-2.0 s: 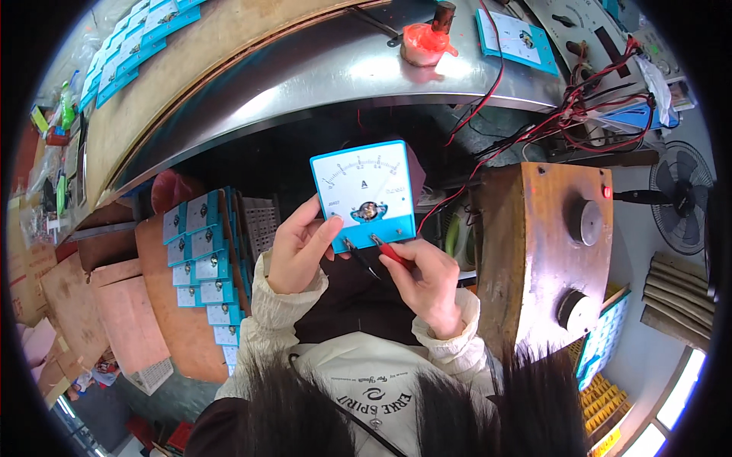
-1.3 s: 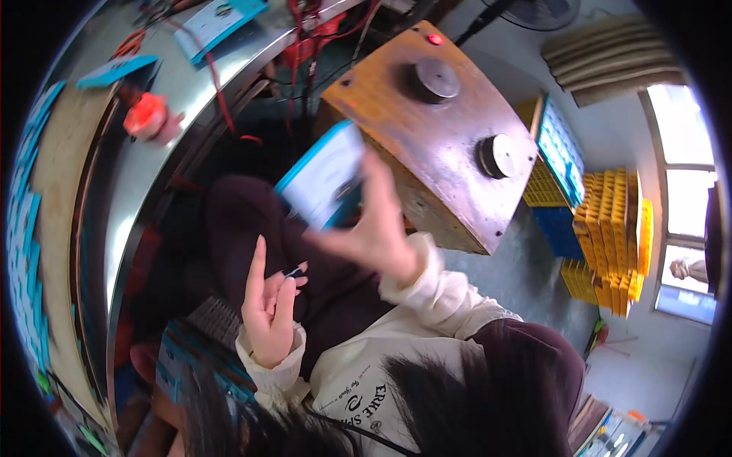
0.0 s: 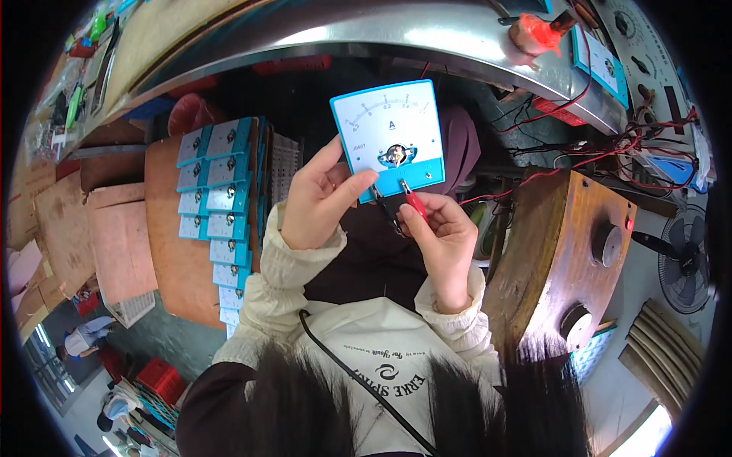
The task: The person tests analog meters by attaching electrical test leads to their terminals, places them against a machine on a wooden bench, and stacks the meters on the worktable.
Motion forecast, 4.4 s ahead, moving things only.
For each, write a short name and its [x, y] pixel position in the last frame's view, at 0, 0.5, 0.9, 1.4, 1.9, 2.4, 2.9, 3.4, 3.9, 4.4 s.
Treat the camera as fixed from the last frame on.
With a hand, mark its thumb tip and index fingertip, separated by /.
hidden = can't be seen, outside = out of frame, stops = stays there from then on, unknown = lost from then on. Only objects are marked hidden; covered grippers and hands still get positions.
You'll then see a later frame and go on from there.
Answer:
blue and white analog ammeter: [390, 139] [393, 141] [397, 138] [407, 142] [426, 148] [332, 128] [195, 259] [193, 252] stops
blue and white analog ammeter: hidden hidden hidden hidden hidden hidden hidden outside outside [266, 65]
red test lead with alligator clip: [414, 202] [414, 204] [423, 203] [432, 207] [447, 214] [347, 215] [441, 177] [432, 187] [440, 205] [456, 205]
black test lead with alligator clip: [382, 206] [378, 205] [388, 203] [399, 207] [412, 214] [328, 196] [248, 102] [197, 41] [169, 8] [208, 32]
left hand: [370, 178]/[358, 128] [367, 173]/[358, 127] [378, 170]/[366, 124] [391, 172]/[379, 128] [403, 183]/[398, 138] [308, 182]/[288, 154] [206, 267]/[206, 268] [142, 212]/[128, 213] outside [241, 110]/[250, 79]
right hand: [402, 210]/[413, 189] [404, 211]/[413, 198] [413, 207]/[422, 195] [423, 211]/[434, 199] [438, 219]/[449, 212] [336, 215]/[337, 195] [425, 178]/[431, 168] [424, 182]/[430, 174] [431, 202]/[439, 193] [439, 199]/[453, 192]

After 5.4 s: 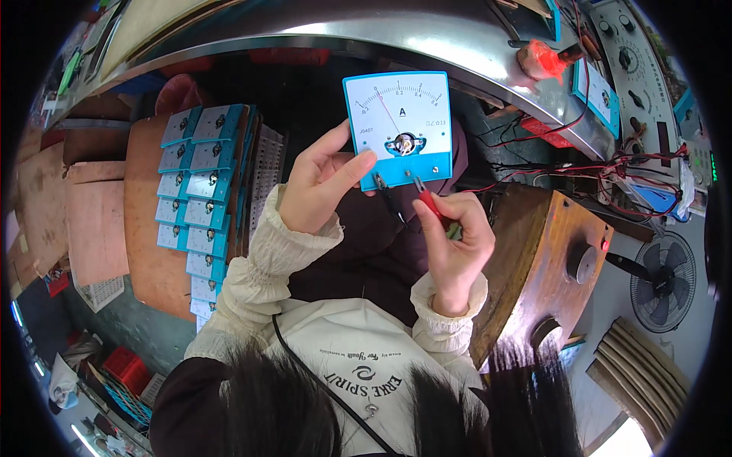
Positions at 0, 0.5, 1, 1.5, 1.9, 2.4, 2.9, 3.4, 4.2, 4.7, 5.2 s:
blue and white analog ammeter: [399, 129] [415, 134] [530, 288] [555, 339] [555, 338] [553, 340] [548, 343] [551, 340] [491, 185] [372, 127] [393, 135]
red test lead with alligator clip: [428, 200] [426, 195] hidden hidden hidden hidden hidden hidden hidden [384, 187] [409, 200]
black test lead with alligator clip: [387, 198] [396, 197] [422, 199] [429, 207] hidden hidden hidden hidden [396, 184] [362, 192] [377, 200]
left hand: [372, 160]/[371, 116] [388, 162]/[388, 125] [421, 199]/[434, 164] [427, 202]/[441, 182] [446, 42]/[448, 12] [417, 73]/[424, 46] [408, 77]/[415, 54] [387, 71]/[397, 49] [406, 195]/[406, 158] [347, 165]/[346, 118] [366, 169]/[366, 125]
right hand: [418, 204]/[435, 204] [417, 202]/[475, 175] [543, 296]/[561, 326] [550, 327]/[557, 357] [551, 326]/[557, 356] [550, 330]/[558, 358] [548, 330]/[558, 361] [549, 330]/[557, 356] [449, 205]/[524, 200] [380, 205]/[386, 190] [407, 208]/[419, 194]

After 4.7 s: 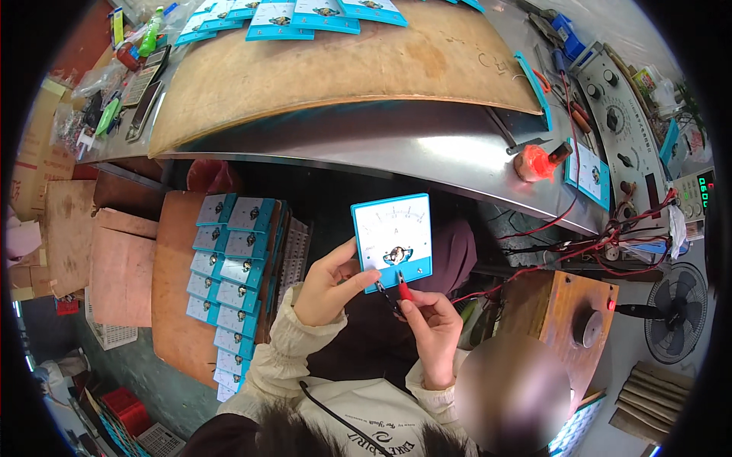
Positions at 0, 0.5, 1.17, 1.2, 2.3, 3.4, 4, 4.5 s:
blue and white analog ammeter: [393, 241] [411, 247] [421, 248] [421, 249] [202, 325] stops
blue and white analog ammeter: [276, 21] [276, 21] [276, 21] [276, 21] hidden [221, 70] [444, 226] [455, 230]
red test lead with alligator clip: [404, 290] [425, 300] [432, 302] [432, 301] [453, 284] [450, 319] [442, 311] [474, 300]
black test lead with alligator clip: [385, 297] [398, 303] [406, 302] [405, 302] hidden hidden [429, 290] [438, 291]
left hand: [374, 275]/[371, 232] [389, 279]/[389, 237] [399, 280]/[400, 240] [400, 280]/[401, 239] [213, 335]/[208, 334] [225, 100]/[222, 94] [418, 256]/[405, 213] [428, 252]/[425, 220]
right hand: [400, 306]/[405, 293] [423, 307]/[433, 295] [428, 310]/[440, 299] [427, 309]/[440, 299] [440, 282]/[446, 277] [440, 317]/[451, 314] [430, 305]/[441, 297] [463, 303]/[482, 297]

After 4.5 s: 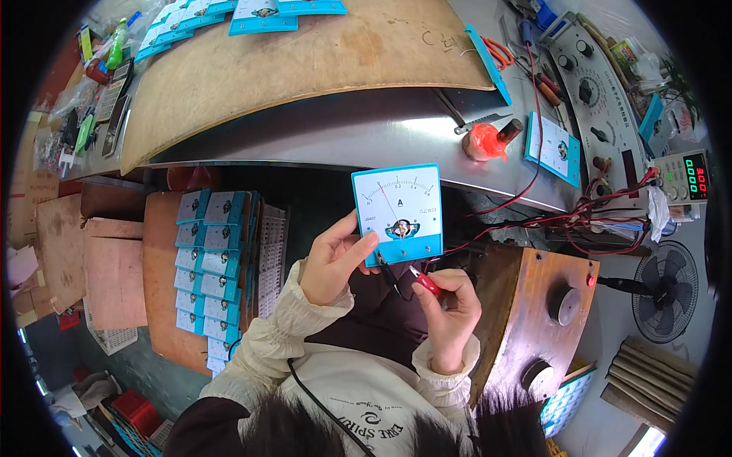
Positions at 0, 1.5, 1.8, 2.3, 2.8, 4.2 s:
blue and white analog ammeter: [399, 215] [425, 238] [402, 227] [384, 220] [391, 220] [198, 339]
red test lead with alligator clip: [426, 282] [430, 295] [415, 287] [401, 276] [410, 278] [391, 253]
black test lead with alligator clip: [388, 274] [408, 292] [385, 284] [370, 274] [380, 277] hidden
left hand: [374, 238]/[374, 205] [404, 258]/[407, 228] [378, 249]/[381, 220] [358, 242]/[361, 212] [369, 245]/[372, 213] [207, 351]/[201, 347]
right hand: [415, 285]/[434, 279] [423, 307]/[432, 290] [409, 295]/[418, 281] [396, 284]/[405, 270] [404, 284]/[415, 272] [376, 255]/[381, 245]

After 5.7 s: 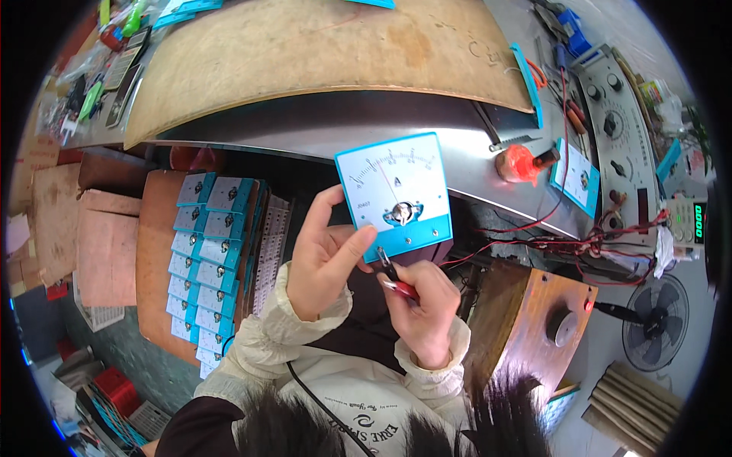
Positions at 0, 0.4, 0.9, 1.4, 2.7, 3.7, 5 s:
blue and white analog ammeter: [396, 195] [399, 211] [400, 213] [490, 294] [535, 400] [537, 330] [413, 233]
red test lead with alligator clip: [404, 290] [411, 287] [417, 273] hidden hidden hidden [413, 291]
black test lead with alligator clip: [388, 267] [385, 273] [390, 276] hidden [422, 277] hidden [386, 290]
left hand: [367, 228]/[351, 187] [371, 239]/[362, 201] [375, 246]/[363, 206] [445, 323]/[464, 282] [419, 282]/[436, 258] [410, 288]/[422, 268] [390, 263]/[386, 218]
right hand: [389, 284]/[398, 276] [392, 290]/[419, 273] [407, 277]/[425, 272] [451, 318]/[520, 313] [528, 386]/[530, 416] [504, 327]/[542, 347] [408, 297]/[419, 287]

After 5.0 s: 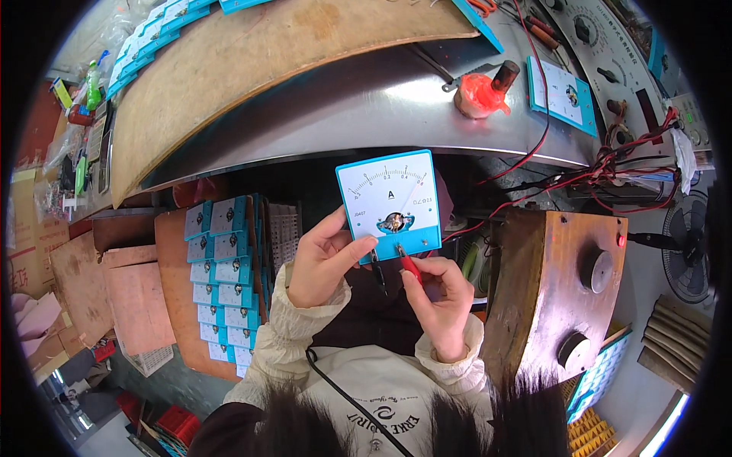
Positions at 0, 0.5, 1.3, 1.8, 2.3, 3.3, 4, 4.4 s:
blue and white analog ammeter: [390, 206] [386, 205] [305, 192] [226, 302] [204, 288] hidden [189, 371] [189, 371]
blue and white analog ammeter: outside outside outside outside outside outside [217, 127] [322, 197]
red test lead with alligator clip: [409, 266] [408, 266] [425, 277] [309, 304] [317, 287] [406, 246] [428, 273] [370, 284]
black test lead with alligator clip: [377, 272] [374, 272] [327, 263] [246, 327] hidden hidden hidden [348, 265]
left hand: [372, 243]/[361, 197] [367, 245]/[355, 199] [302, 239]/[293, 213] [225, 324]/[219, 322] [216, 319]/[215, 322] [135, 221]/[129, 212] [232, 172]/[228, 153] [304, 236]/[299, 199]
right hand: [405, 274]/[415, 261] [404, 274]/[412, 260] [405, 281]/[412, 271] [298, 303]/[292, 296] [308, 290]/[305, 282] [395, 247]/[403, 237] [411, 270]/[420, 262] [350, 275]/[357, 267]

